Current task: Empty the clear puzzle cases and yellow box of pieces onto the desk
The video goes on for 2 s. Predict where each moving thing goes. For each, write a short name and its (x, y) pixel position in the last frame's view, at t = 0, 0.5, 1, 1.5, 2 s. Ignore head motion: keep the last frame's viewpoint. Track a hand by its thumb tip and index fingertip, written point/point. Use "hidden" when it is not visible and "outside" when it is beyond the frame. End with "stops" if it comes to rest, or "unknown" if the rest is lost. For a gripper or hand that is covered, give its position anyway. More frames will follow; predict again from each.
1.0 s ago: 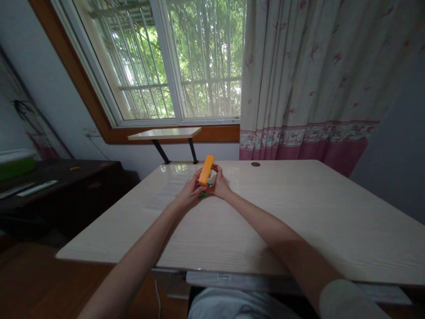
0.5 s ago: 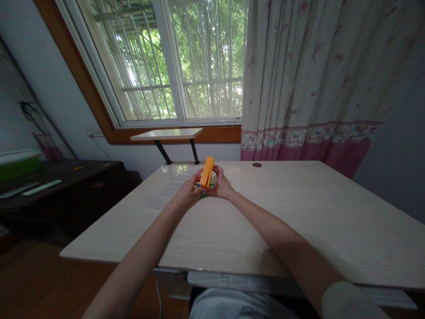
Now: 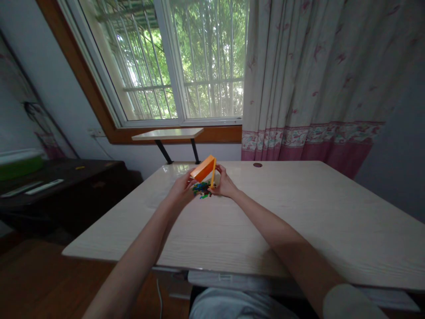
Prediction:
left hand: (199, 181)/(199, 170) (190, 173)/(189, 168) (189, 172)/(188, 168) (194, 175)/(192, 169) (195, 173)/(191, 173)
right hand: (210, 190)/(217, 164) (210, 190)/(215, 163) (223, 173)/(220, 168) (232, 168)/(229, 168) (218, 169)/(216, 163)

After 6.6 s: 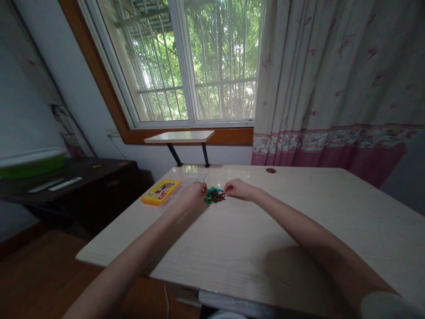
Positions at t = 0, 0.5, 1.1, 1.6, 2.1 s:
small clear plastic case: hidden (198, 176) (205, 160) (202, 172) (200, 173)
left hand: (206, 192)/(206, 193) (205, 174)/(198, 170) (206, 165)/(202, 153) (207, 174)/(199, 169) (176, 179)/(171, 182)
right hand: (228, 194)/(225, 194) (284, 192)/(283, 195) (289, 193)/(287, 194) (286, 198)/(283, 201) (306, 198)/(302, 201)

